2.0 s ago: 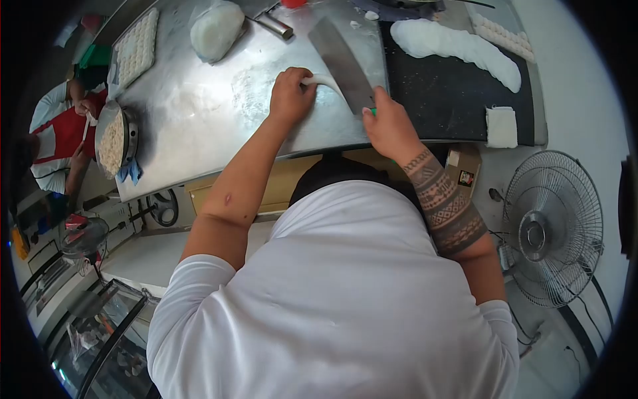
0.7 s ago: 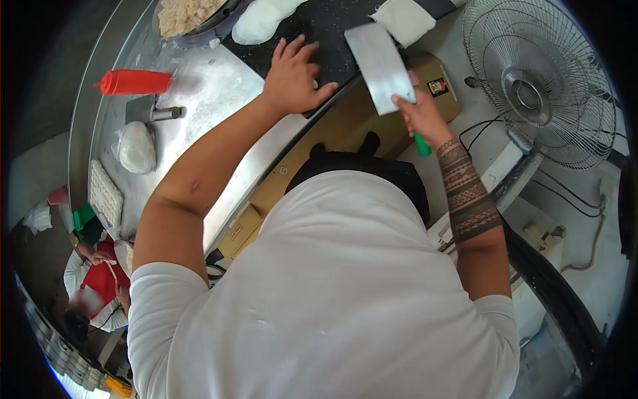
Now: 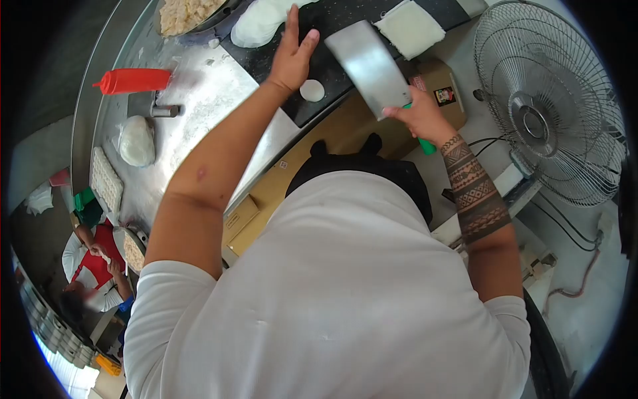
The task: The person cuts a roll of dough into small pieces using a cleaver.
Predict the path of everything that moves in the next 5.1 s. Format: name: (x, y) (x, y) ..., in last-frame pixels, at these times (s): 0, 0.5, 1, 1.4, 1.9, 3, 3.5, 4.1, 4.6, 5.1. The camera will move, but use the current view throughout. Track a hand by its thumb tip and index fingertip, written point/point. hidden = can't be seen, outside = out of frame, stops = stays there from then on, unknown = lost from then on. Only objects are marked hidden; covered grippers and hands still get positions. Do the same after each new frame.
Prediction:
cleaver with green handle: (371, 72) (357, 117) (344, 111) (347, 70) (358, 67) (370, 64) (378, 94) (344, 104) (447, 48) (366, 46)
small piece of white dough: (312, 91) (312, 91) (312, 91) (312, 91) (312, 91) (312, 91) (308, 79) (361, 7) outside hidden
left hand: (323, 36)/(302, 6) (357, 104)/(370, 66) (347, 94)/(365, 60) (347, 56)/(364, 16) (356, 53)/(375, 17) (372, 41)/(391, 11) (316, 65)/(309, 56) outside outside (206, 117)/(195, 111)
right hand: (384, 105)/(391, 100) (365, 136)/(370, 118) (350, 130)/(363, 109) (350, 91)/(368, 73) (360, 94)/(376, 80) (375, 89)/(387, 75) (397, 129)/(409, 117) (361, 139)/(374, 130) (445, 92)/(448, 87) (364, 81)/(369, 80)

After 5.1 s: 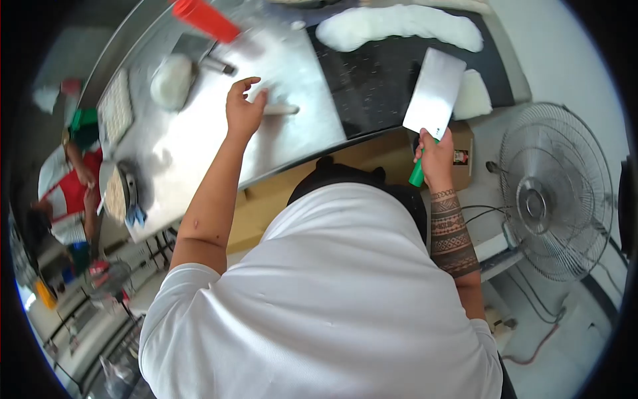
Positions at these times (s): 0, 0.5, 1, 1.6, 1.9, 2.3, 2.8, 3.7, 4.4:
cleaver with green handle: (435, 97) (247, 111) (235, 116) (423, 137) (515, 105) (442, 112) (398, 156) (410, 111) (394, 139)
roll of white dough: (279, 109) (257, 111) (260, 105) (262, 104) (262, 104) (262, 104) (262, 104) hidden hidden
small piece of white dough: hidden hidden (226, 124) (371, 122) hidden hidden hidden (381, 108) (381, 108)
left hand: (264, 90)/(256, 80) (250, 124)/(241, 116) (241, 121)/(235, 114) (363, 122)/(366, 114) (417, 143)/(430, 104) (423, 113)/(426, 72) (402, 146)/(426, 119) (414, 99)/(441, 71) (402, 128)/(437, 106)
right hand: (421, 124)/(424, 125) (285, 136)/(287, 128) (270, 133)/(272, 127) (416, 165)/(419, 168) (501, 123)/(495, 130) (436, 144)/(444, 141) (401, 175)/(406, 160) (410, 131)/(423, 118) (389, 158)/(402, 147)

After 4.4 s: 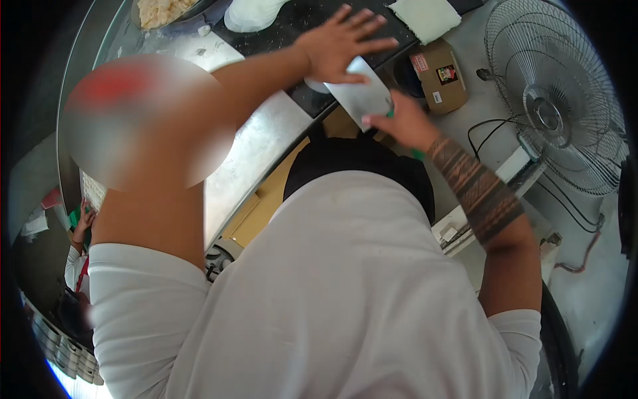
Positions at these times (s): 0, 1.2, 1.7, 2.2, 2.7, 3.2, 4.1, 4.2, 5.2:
cleaver with green handle: (363, 95) (379, 100) (339, 67) (386, 88) (444, 29) (231, 112) (348, 71) (368, 77) (377, 58)
small piece of white dough: (318, 85) (336, 79) (336, 76) outside hidden hidden hidden hidden hidden
small piece of white dough: hidden hidden hidden hidden hidden hidden (291, 90) (316, 83) (325, 72)
left hand: (366, 80)/(394, 38) (354, 56)/(339, 61) (318, 49)/(318, 38) outside (288, 3)/outside (220, 141)/(200, 138) (291, 90)/(290, 79) (315, 82)/(316, 74) (339, 19)/outside
right hand: (366, 119)/(377, 98) (405, 133)/(415, 118) (347, 94)/(363, 78) (403, 133)/(412, 124) (447, 52)/(444, 54) (278, 128)/(274, 107) (357, 107)/(368, 100) (371, 112)/(378, 112) (394, 97)/(401, 83)

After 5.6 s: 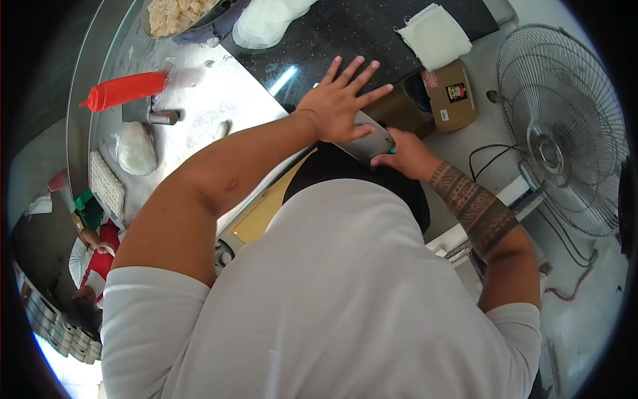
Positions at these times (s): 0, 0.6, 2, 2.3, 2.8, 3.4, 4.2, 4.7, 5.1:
cleaver with green handle: (367, 140) (357, 132) (379, 79) (376, 106) (378, 127) (331, 112) (500, 60) (347, 63) (219, 149)
small piece of white dough: (327, 100) (327, 100) (327, 100) (327, 100) (326, 100) (321, 87) hidden hidden hidden
left hand: (370, 123)/(389, 84) (360, 126)/(386, 91) (381, 67)/(413, 26) (383, 86)/(421, 59) (357, 82)/(336, 83) (325, 54)/(329, 52) outside (210, 149)/(192, 146) (223, 143)/(213, 137)
right hand: (371, 162)/(378, 137) (363, 157)/(375, 130) (382, 108)/(401, 89) (374, 130)/(389, 111) (395, 167)/(408, 150) (337, 141)/(356, 123) (473, 104)/(476, 97) (357, 111)/(362, 104) (262, 161)/(256, 153)

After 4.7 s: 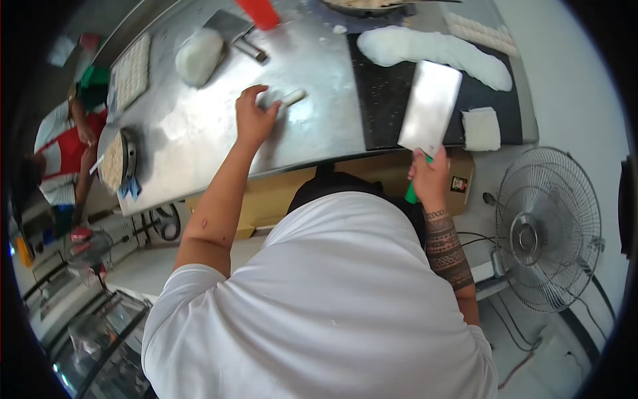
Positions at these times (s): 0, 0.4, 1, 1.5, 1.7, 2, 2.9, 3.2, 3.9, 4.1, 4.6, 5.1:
cleaver with green handle: (430, 111) (299, 103) (416, 131) (486, 142) (532, 135) (469, 140) (416, 145) (403, 163) (421, 136) (428, 162) (431, 152) (407, 156)
small piece of white dough: hidden hidden (359, 118) hidden hidden hidden (400, 126) (400, 126) (400, 126) (402, 127) (413, 129) (413, 129)
left hand: (276, 102)/(265, 88) (290, 105)/(286, 95) (359, 119)/(365, 107) (430, 152)/(448, 121) (428, 165)/(450, 135) (436, 164)/(459, 131) (424, 128)/(450, 116) (416, 152)/(445, 140) (396, 94)/(403, 92) (397, 104)/(401, 101) (397, 95)/(393, 86) (427, 151)/(457, 140)
right hand: (417, 146)/(420, 144) (330, 136)/(328, 127) (406, 159)/(414, 162) (473, 166)/(472, 171) (514, 151)/(508, 155) (454, 160)/(454, 164) (415, 165)/(430, 156) (400, 180)/(414, 167) (425, 166)/(437, 166) (431, 194)/(443, 194) (422, 183)/(430, 182) (404, 176)/(417, 168)

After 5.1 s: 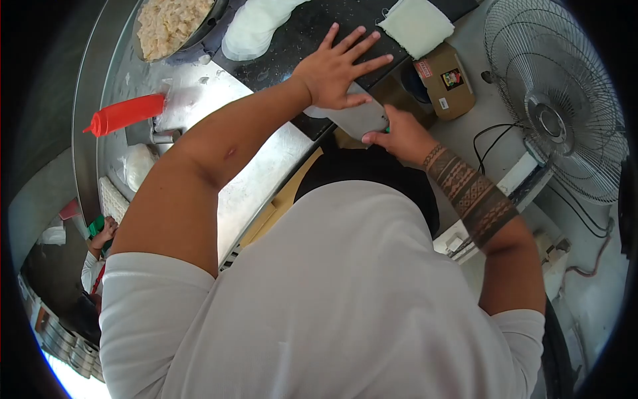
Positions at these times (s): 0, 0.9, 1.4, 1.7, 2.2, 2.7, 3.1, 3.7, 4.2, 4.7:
cleaver with green handle: (357, 114) (359, 90) (367, 75) (366, 118) (350, 127) (378, 80) (396, 84) (329, 124) (476, 64) (419, 59)
small piece of white dough: (317, 110) (317, 110) (317, 110) (317, 110) (317, 110) (317, 110) (313, 104) (344, 41) outside hidden
left hand: (369, 97)/(392, 61) (365, 76)/(394, 35) (374, 49)/(389, 8) (373, 105)/(405, 75) (356, 109)/(382, 76) (348, 21)/(341, 1) (314, 76)/(311, 67) (337, 15)/outside outside (183, 92)/(180, 83)
right hand: (366, 139)/(378, 115) (364, 118)/(382, 96) (371, 104)/(388, 81) (369, 142)/(387, 122) (353, 151)/(369, 128) (389, 115)/(405, 107) (405, 117)/(419, 106) (351, 157)/(370, 143) (473, 108)/(476, 101) (418, 94)/(421, 93)

